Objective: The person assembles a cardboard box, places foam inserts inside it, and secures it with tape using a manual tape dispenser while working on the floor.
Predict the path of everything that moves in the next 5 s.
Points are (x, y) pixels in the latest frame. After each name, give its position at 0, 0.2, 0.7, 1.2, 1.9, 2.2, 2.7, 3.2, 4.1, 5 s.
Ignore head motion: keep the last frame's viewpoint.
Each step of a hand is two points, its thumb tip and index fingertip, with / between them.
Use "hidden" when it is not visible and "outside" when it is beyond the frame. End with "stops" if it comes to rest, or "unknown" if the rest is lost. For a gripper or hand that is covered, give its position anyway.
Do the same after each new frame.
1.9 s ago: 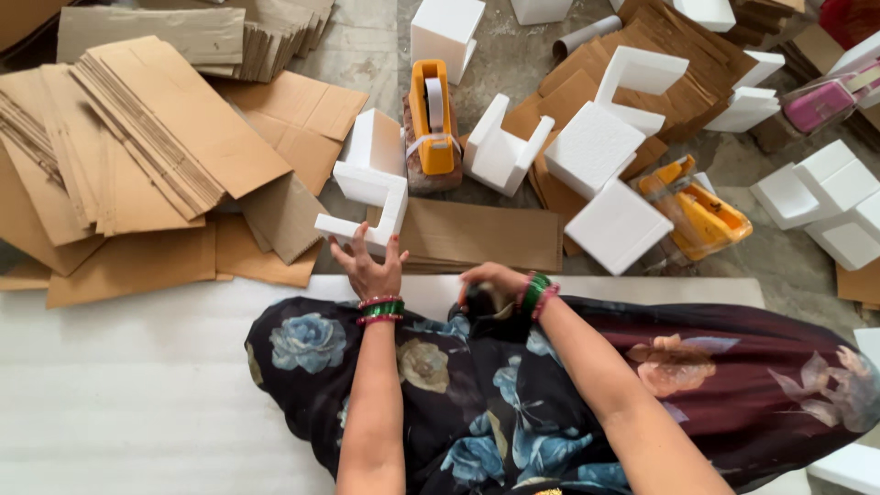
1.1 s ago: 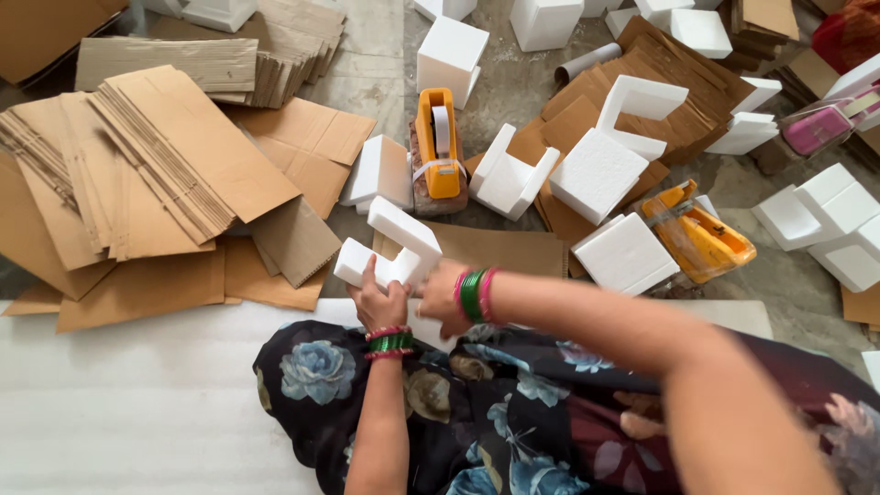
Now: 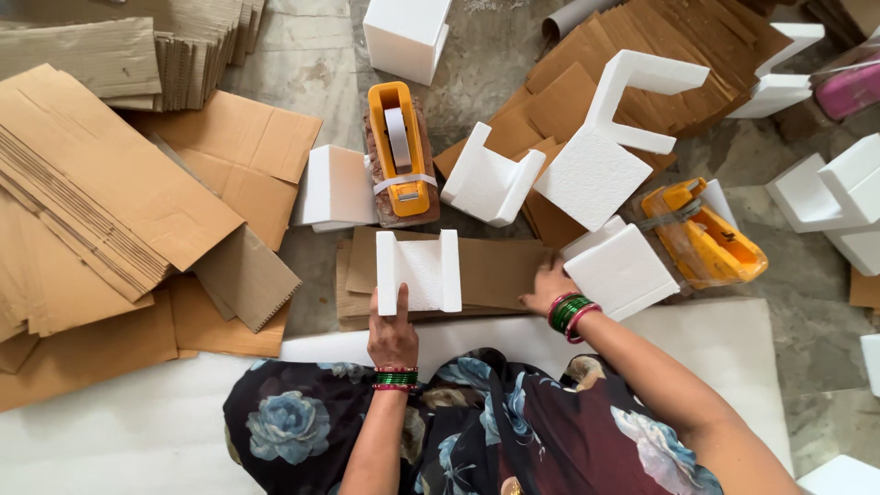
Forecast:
white U-shaped foam insert: (418, 272) (417, 272) (416, 273) (445, 274) (445, 274) (415, 274) (446, 279) (447, 278) (455, 275) (449, 284)
long grey-brown cardboard strip: (465, 271) (463, 267) (461, 268) (441, 269) (423, 270) (440, 273) (433, 277) (432, 276) (421, 272) (405, 290)
white U-shaped foam insert: (622, 269) (626, 269) (635, 282) (615, 282) stops
left hand: (392, 319)/(402, 281) (391, 321)/(402, 283) (394, 319)/(402, 285) (410, 318)/(425, 282) (418, 315)/(426, 290) (401, 313)/(406, 286) (417, 317)/(428, 285) (421, 317)/(431, 287) (429, 310)/(437, 290) (377, 309)/(334, 295)
right hand: (522, 301)/(548, 258) (522, 287)/(558, 247) (531, 272)/(557, 239) (514, 282)/(537, 255) (491, 292)/(497, 250) (512, 286)/(517, 261) (515, 290)/(526, 259) (511, 290)/(522, 258) (470, 292)/(501, 269) (471, 295)/(504, 237)

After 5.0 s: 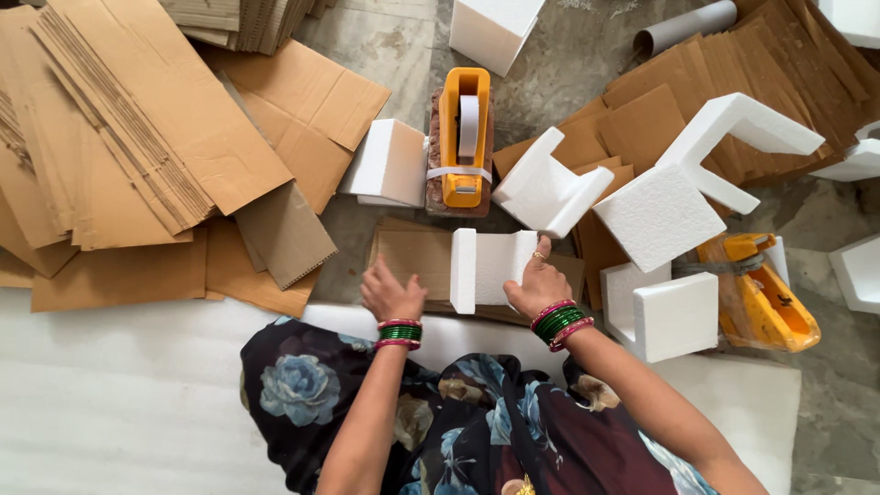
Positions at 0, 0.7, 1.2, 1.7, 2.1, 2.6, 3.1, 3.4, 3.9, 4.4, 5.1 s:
white U-shaped foam insert: (492, 269) (498, 260) (488, 267) (490, 272) (493, 266) (490, 263) (492, 265) (492, 263) (490, 260) (489, 257) (474, 260)
long grey-brown cardboard strip: (447, 267) (469, 260) (435, 257) (442, 265) (442, 262) (440, 262) (451, 260) (452, 258) (451, 255) (452, 248) (439, 233)
left hand: (415, 280)/(377, 258) (477, 309)/(444, 262) (426, 365)/(404, 352) (393, 359)/(370, 349) (391, 351)/(358, 325) (412, 288)/(382, 269) (451, 291)/(449, 275) (456, 293)/(461, 280) (441, 247)/(444, 249) (482, 276)/(448, 227) (462, 275)/(427, 241)
right hand: (512, 285)/(556, 234) (516, 279)/(556, 232) (511, 291)/(538, 242) (510, 292)/(534, 238) (511, 284)/(538, 233) (511, 277)/(540, 227) (506, 275)/(538, 224) (505, 275)/(535, 224) (506, 273)/(535, 225) (505, 270)/(535, 223) (489, 280)/(521, 232)

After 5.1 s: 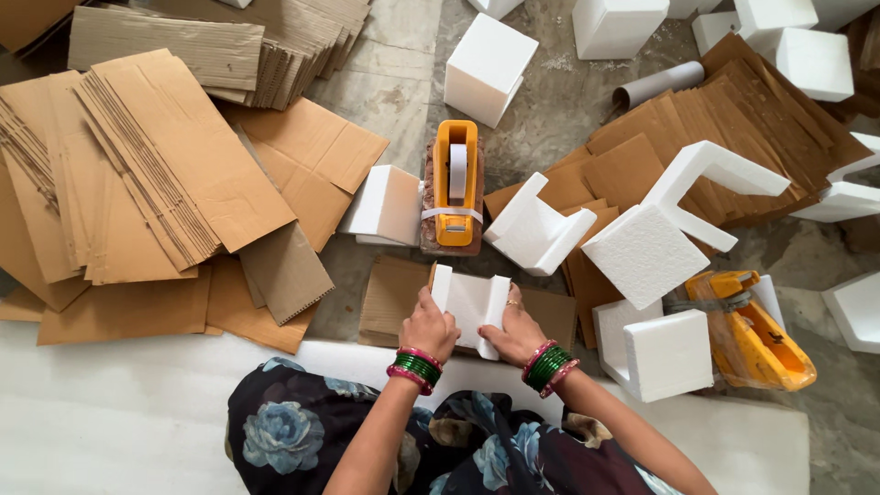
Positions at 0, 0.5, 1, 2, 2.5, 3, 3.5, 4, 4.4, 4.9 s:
white U-shaped foam insert: (469, 308) (475, 306) (476, 310) (458, 327) (452, 326) (452, 325) (465, 310) (481, 307) stops
long grey-brown cardboard strip: (435, 281) (437, 278) (468, 313) (441, 296) (436, 292) (434, 292) (462, 294) (491, 296) stops
white U-shaped foam insert: (645, 256) (645, 256) (645, 256) (645, 256) (645, 256) (645, 256) (645, 256) (645, 256) (636, 229) (617, 191)
grey corrugated cardboard strip: (287, 272) (287, 272) (287, 272) (287, 272) (281, 275) (272, 285) stops
left hand: (457, 322)/(422, 289) (458, 315)/(428, 284) (459, 304)/(445, 267) (394, 296)/(365, 264) (339, 284)/(276, 264) (391, 322)/(364, 282) (494, 377)/(459, 278) (470, 360)/(467, 271) stops
right hand: (483, 328)/(516, 279) (487, 330)/(520, 291) (508, 346)/(526, 306) (482, 355)/(455, 283) (468, 356)/(451, 282) (474, 353)/(458, 279) (472, 350)/(464, 279) (573, 285)/(611, 266) (631, 239)/(672, 225) (634, 247)/(636, 235)

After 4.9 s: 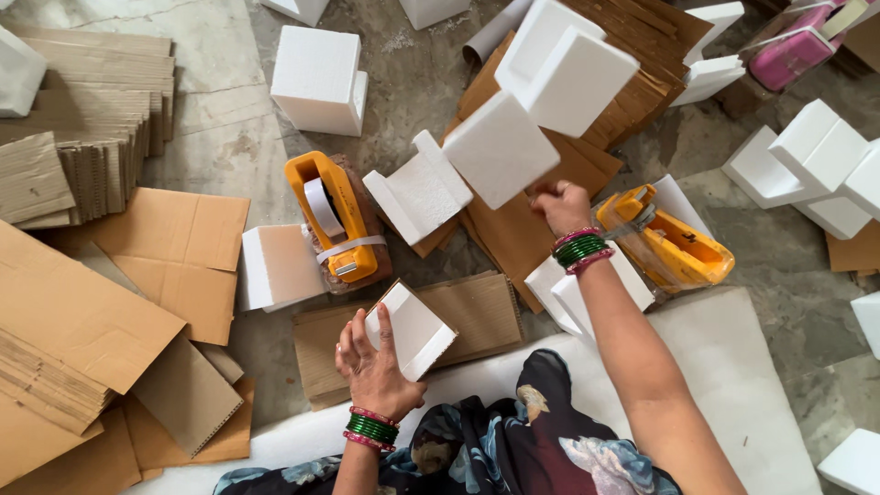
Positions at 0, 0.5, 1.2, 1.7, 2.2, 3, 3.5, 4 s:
white U-shaped foam insert: (410, 330) (409, 330) (411, 328) (405, 346) (394, 348) (375, 352) (409, 337) (414, 336)
long grey-brown cardboard strip: (417, 309) (411, 307) (412, 305) hidden hidden hidden (449, 390) (454, 390)
creased brown cardboard piece: (529, 234) (509, 233) (519, 202) (436, 308) (434, 340) (434, 351) (413, 343) (415, 341)
white U-shaped foam insert: (500, 148) (523, 155) (486, 128) stops
left hand: (417, 388)/(379, 303) (415, 389)/(377, 305) (422, 390)/(379, 304) (431, 379)/(378, 306) (424, 369)/(387, 312) (392, 358)/(348, 299) (390, 333)/(367, 311) (387, 331)/(367, 313)
right hand: (535, 200)/(535, 186) (494, 258)/(527, 192) (553, 198)/(547, 184) (463, 274)/(456, 250) (434, 319)/(434, 300) (421, 320)/(414, 308) (407, 325)/(426, 302) (415, 330)/(428, 279)

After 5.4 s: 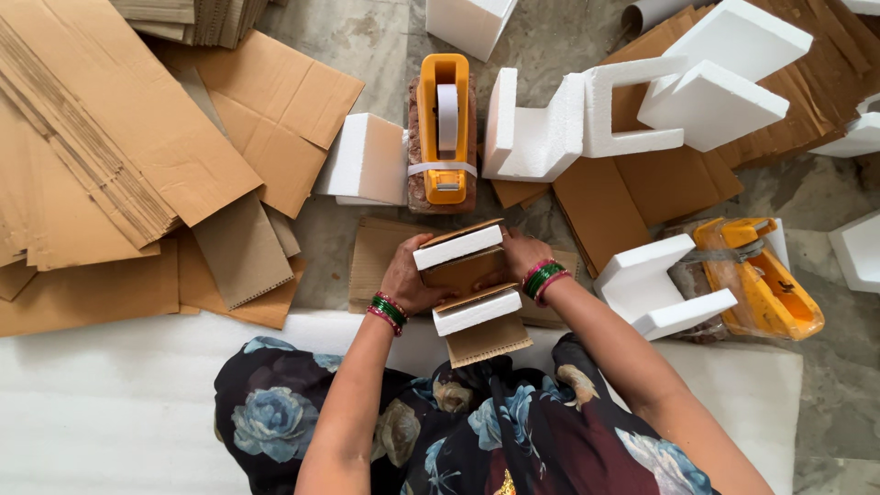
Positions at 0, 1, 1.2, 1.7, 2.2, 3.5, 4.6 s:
long grey-brown cardboard strip: (488, 338) (475, 335) (482, 337) (469, 334) (463, 308) (463, 300) (466, 290)
left hand: (453, 292)/(427, 234) (433, 261)/(431, 234) (439, 256)/(438, 236) (438, 253)/(439, 231) (441, 252)/(439, 231) (443, 253)/(444, 231) (444, 249)/(442, 223)
right hand: (481, 288)/(498, 221) (493, 265)/(507, 228) (489, 278)/(504, 237) (506, 345)/(489, 290) (511, 315)/(499, 297) (513, 315)/(498, 294) (508, 305)/(503, 289)

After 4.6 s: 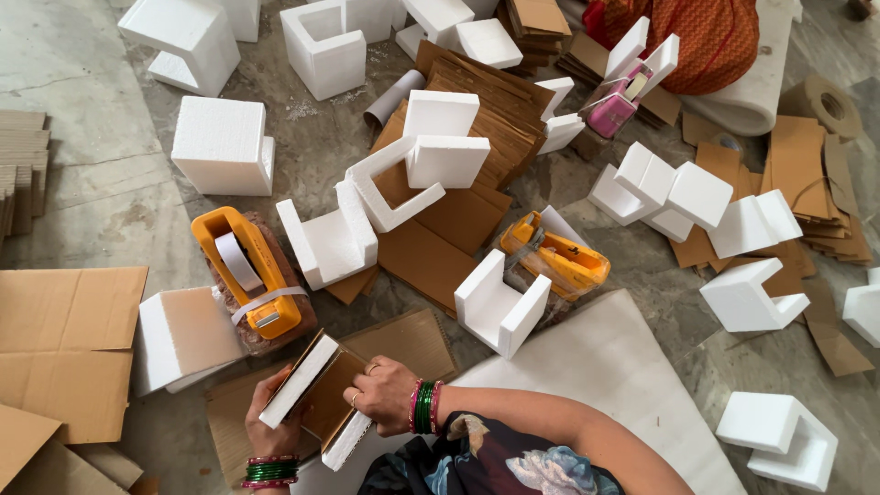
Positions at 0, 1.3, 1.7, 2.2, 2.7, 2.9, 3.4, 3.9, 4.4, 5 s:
white U-shaped foam insert: (323, 404) (305, 410) (319, 426) (306, 422) (293, 418) (290, 419) (292, 409) (296, 403) (308, 410) (305, 406)
long grey-brown cardboard strip: (337, 421) (294, 435) (322, 439) (306, 426) (292, 420) (289, 422) hidden hidden hidden (306, 407)
creased brown cardboard piece: (330, 396) (304, 405) (313, 425) (296, 425) (281, 418) (277, 420) (301, 407) (309, 398) stops
left hand: (302, 393)/(288, 370) (346, 459)/(295, 466) (308, 482)/(275, 463) (330, 470)/(294, 455) (322, 457)/(290, 438) (317, 463)/(287, 438) (340, 477)/(260, 386) (329, 461)/(271, 376) (342, 452)/(273, 380) (315, 447)/(259, 379)
right hand: (378, 412)/(364, 401) (338, 399)/(330, 345) (338, 388)/(296, 374) (319, 385)/(286, 368) (295, 425)/(283, 351) (296, 423)/(281, 353) (300, 417)/(284, 353) (314, 410)/(287, 354) (322, 405)/(296, 364) (280, 307)/(281, 307)

